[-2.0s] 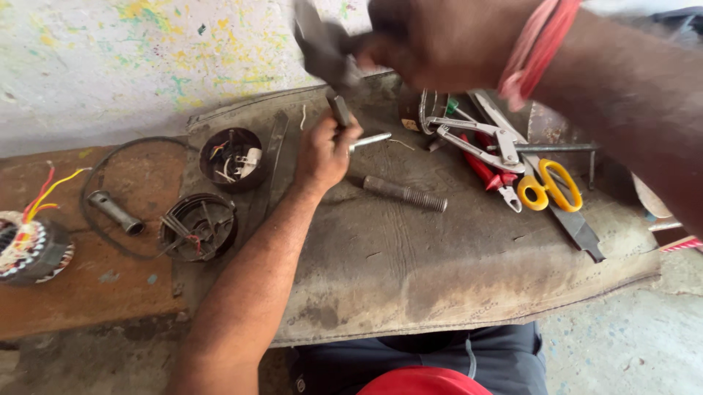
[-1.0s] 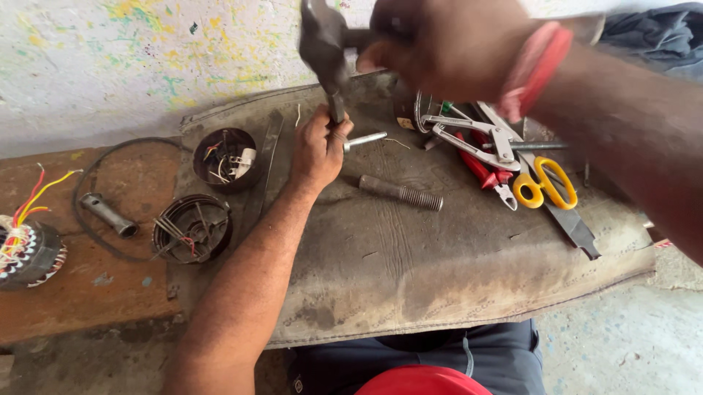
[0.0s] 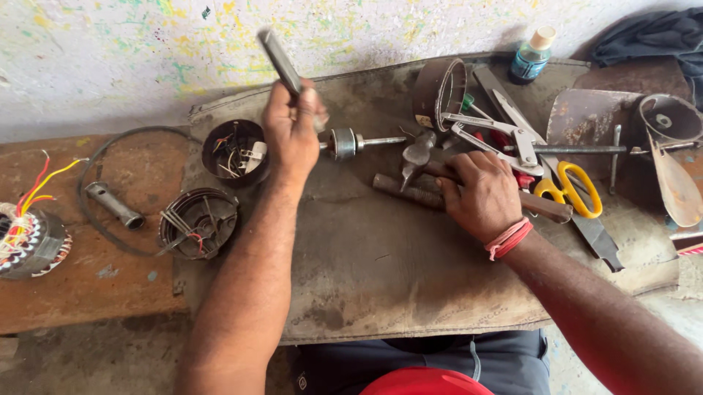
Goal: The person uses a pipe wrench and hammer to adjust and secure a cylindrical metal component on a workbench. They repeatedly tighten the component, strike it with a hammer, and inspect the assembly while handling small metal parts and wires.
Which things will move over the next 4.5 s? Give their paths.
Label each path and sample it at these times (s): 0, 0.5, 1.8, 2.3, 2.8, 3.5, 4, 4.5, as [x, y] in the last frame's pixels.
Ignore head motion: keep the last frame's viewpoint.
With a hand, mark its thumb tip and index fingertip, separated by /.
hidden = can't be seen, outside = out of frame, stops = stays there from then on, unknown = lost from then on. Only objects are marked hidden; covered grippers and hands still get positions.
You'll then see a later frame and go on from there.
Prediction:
hammer with wooden handle: [467, 181] [468, 179] [558, 130] [564, 133] stops
steel punch chisel: [293, 83] [317, 119] [322, 110] stops
cylindrical motor rotor with shaft: [346, 143] [346, 143] [355, 137] [354, 140] [353, 137] [364, 90] [355, 111] [362, 118]
small dark piece of sandpaper: [447, 144] [447, 144] [447, 144] [442, 139] [424, 108] [383, 124] [401, 110] [393, 126]
left hand: [313, 90]/[316, 91] [320, 135]/[318, 107] [356, 162]/[353, 117] [349, 160]/[350, 126] [359, 163]/[356, 128] [372, 135]/[373, 123] [372, 158]/[363, 95] [359, 159]/[357, 117]
right hand: [440, 178]/[449, 164] [453, 184]/[457, 165] [547, 130]/[555, 121] [449, 148]/[454, 147] [404, 116]/[413, 108] [387, 135]/[390, 128] [399, 128]/[396, 111] [386, 141]/[384, 127]

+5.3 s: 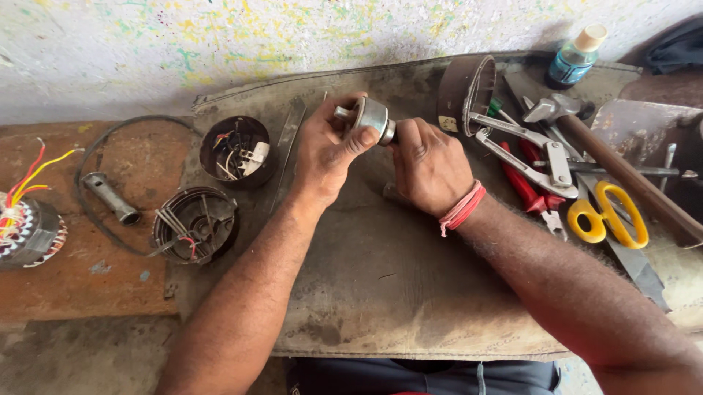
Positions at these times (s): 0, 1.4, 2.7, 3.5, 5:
cylindrical motor rotor with shaft: [372, 121] [378, 130] [367, 132] [383, 134] [372, 140]
small dark piece of sandpaper: [398, 137] [384, 175] [385, 161] [389, 176] [383, 171]
left hand: [371, 139]/[364, 93] [371, 156]/[373, 86] [384, 141]/[365, 107] [372, 149]/[375, 108] [376, 145]/[369, 108]
right hand: [394, 150]/[400, 140] [388, 166]/[393, 177] [382, 167]/[390, 172] [391, 167]/[399, 184] [382, 169]/[387, 174]

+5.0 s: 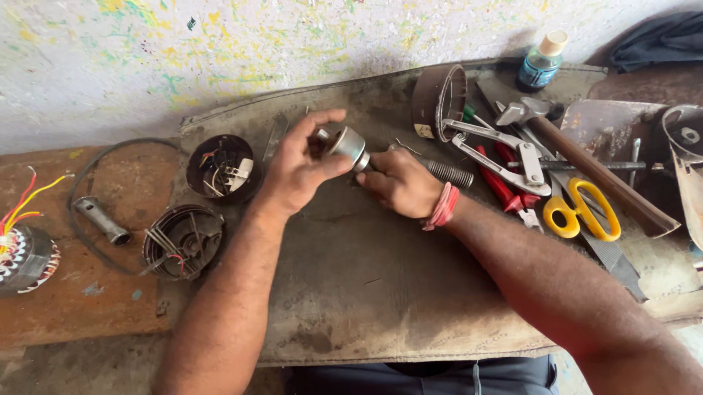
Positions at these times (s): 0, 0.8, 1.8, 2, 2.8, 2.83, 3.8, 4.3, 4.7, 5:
cylindrical motor rotor with shaft: [347, 148] [329, 144] [347, 143] [345, 138] [348, 139] [349, 140] [347, 137] [348, 140] stops
small dark piece of sandpaper: [360, 178] [366, 163] [362, 175] [360, 173] [365, 175] [364, 177] [359, 174] [360, 175] [368, 168] [361, 180]
left hand: [349, 153]/[343, 118] [329, 121]/[321, 132] [355, 146]/[344, 119] [335, 151]/[342, 101] [340, 158]/[348, 118] [346, 158]/[350, 119] [331, 159]/[343, 117] [331, 154]/[340, 110] [359, 148]/[342, 128] [346, 158]/[348, 126]
right hand: [360, 176]/[366, 180] [370, 173]/[365, 148] [366, 165]/[373, 180] [370, 157]/[369, 178] [367, 166]/[368, 181] [367, 169]/[366, 182] [363, 164]/[367, 182] [362, 169]/[366, 183] [362, 175]/[370, 174] [366, 175]/[371, 184]

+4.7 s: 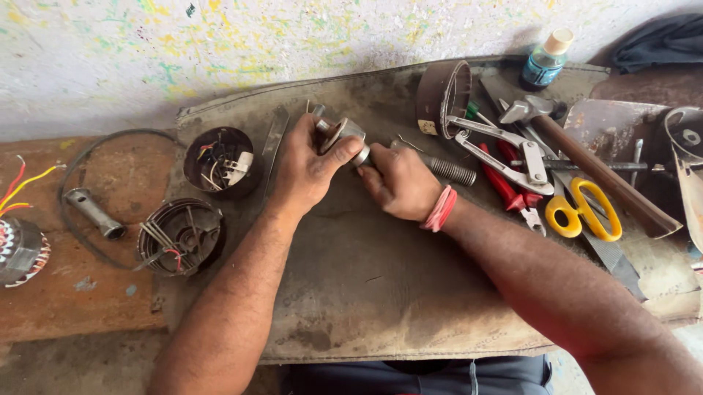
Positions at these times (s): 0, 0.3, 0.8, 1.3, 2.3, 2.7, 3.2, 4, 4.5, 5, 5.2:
cylindrical motor rotor with shaft: [346, 140] [349, 141] [347, 142] [346, 141] [343, 141] [348, 145] [343, 145] [323, 145] [325, 145] [332, 149] [335, 149]
small dark piece of sandpaper: [367, 165] [360, 177] [359, 178] [360, 178] [358, 179] [369, 168] [365, 166] [396, 113] [370, 157] [356, 163] [355, 168]
left hand: [359, 144]/[341, 124] [347, 154]/[348, 122] [336, 156]/[348, 116] [334, 156]/[347, 114] [334, 152]/[346, 110] [364, 149]/[345, 131] [357, 147]/[337, 141] [325, 116]/[321, 132] [332, 118]/[321, 134] [339, 123]/[328, 138] [342, 123]/[328, 136]
right hand: [361, 172]/[369, 171] [365, 172]/[370, 181] [360, 171]/[365, 186] [363, 171]/[370, 186] [362, 171]/[370, 187] [365, 178]/[369, 173] [361, 175]/[366, 169] [390, 127]/[386, 110] [369, 161]/[371, 144] [355, 169]/[358, 160] [360, 168]/[360, 164]

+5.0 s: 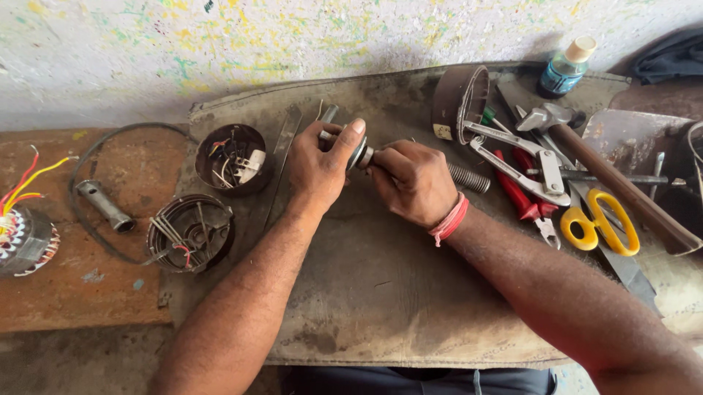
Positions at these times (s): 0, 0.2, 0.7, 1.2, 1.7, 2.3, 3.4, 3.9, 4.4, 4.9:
steel punch chisel: [327, 116] [327, 116] [327, 116] [327, 116] [327, 116] [327, 116] [304, 152] [288, 149] [298, 190] [302, 169]
cylindrical motor rotor with shaft: [351, 150] [352, 152] [358, 153] [354, 152] [353, 152] [345, 158] [344, 185] stops
small dark piece of sandpaper: [373, 166] [372, 170] [382, 182] [372, 177] [375, 169] [409, 153] [392, 163] stops
left hand: [360, 125]/[346, 140] [363, 125]/[346, 138] [366, 145]/[363, 133] [368, 136]/[360, 133] [371, 134]/[358, 135] [358, 130]/[337, 139] [316, 133]/[312, 119] [331, 94]/[325, 82] [355, 100]/[354, 117] [364, 105]/[360, 122]
right hand: [373, 172]/[377, 163] [378, 171]/[379, 167] [386, 164]/[393, 171] [379, 167]/[388, 172] [378, 171]/[385, 170] [399, 155]/[407, 153] [383, 207]/[396, 199] [384, 207]/[400, 199] [384, 207]/[401, 199] [484, 148]/[506, 136]

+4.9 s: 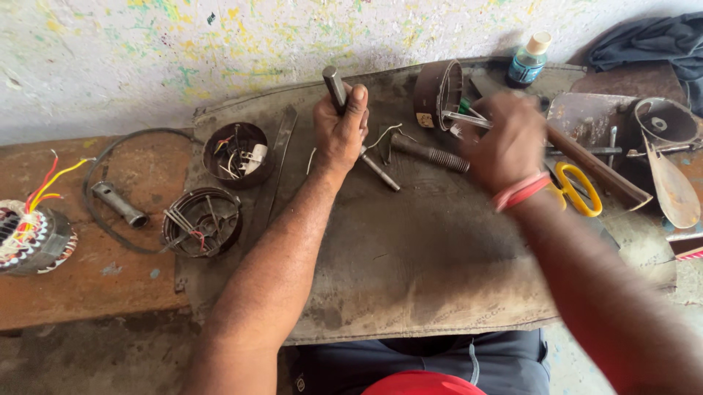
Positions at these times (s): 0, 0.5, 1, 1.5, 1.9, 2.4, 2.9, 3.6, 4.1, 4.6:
hammer with wooden handle: [560, 139] [563, 72] [388, 32] [388, 25] [387, 27] [440, 72] [492, 179] [499, 187] stops
steel punch chisel: [343, 102] [329, 100] [328, 92] [327, 96] [323, 98] [324, 106] [306, 103] [332, 125] [330, 128] [331, 139]
cylindrical motor rotor with shaft: [362, 155] [362, 155] [362, 155] [362, 155] [362, 155] [362, 155] [362, 155] [344, 137] [470, 348] hidden
left hand: [361, 92]/[357, 109] [357, 88]/[351, 110] [356, 87]/[350, 104] [354, 93]/[355, 109] [356, 93]/[355, 112] [360, 94]/[361, 116] [330, 102]/[316, 102] [320, 120]/[314, 109] [343, 133]/[325, 123] [346, 142]/[331, 136]
right hand: [465, 127]/[482, 115] [520, 88]/[531, 79] [363, 53]/[310, 30] [370, 45]/[320, 10] [375, 39]/[331, 14] [414, 91]/[387, 60] [452, 200]/[442, 182] [336, 153]/[358, 123] outside/[441, 368] [504, 332]/[507, 308]

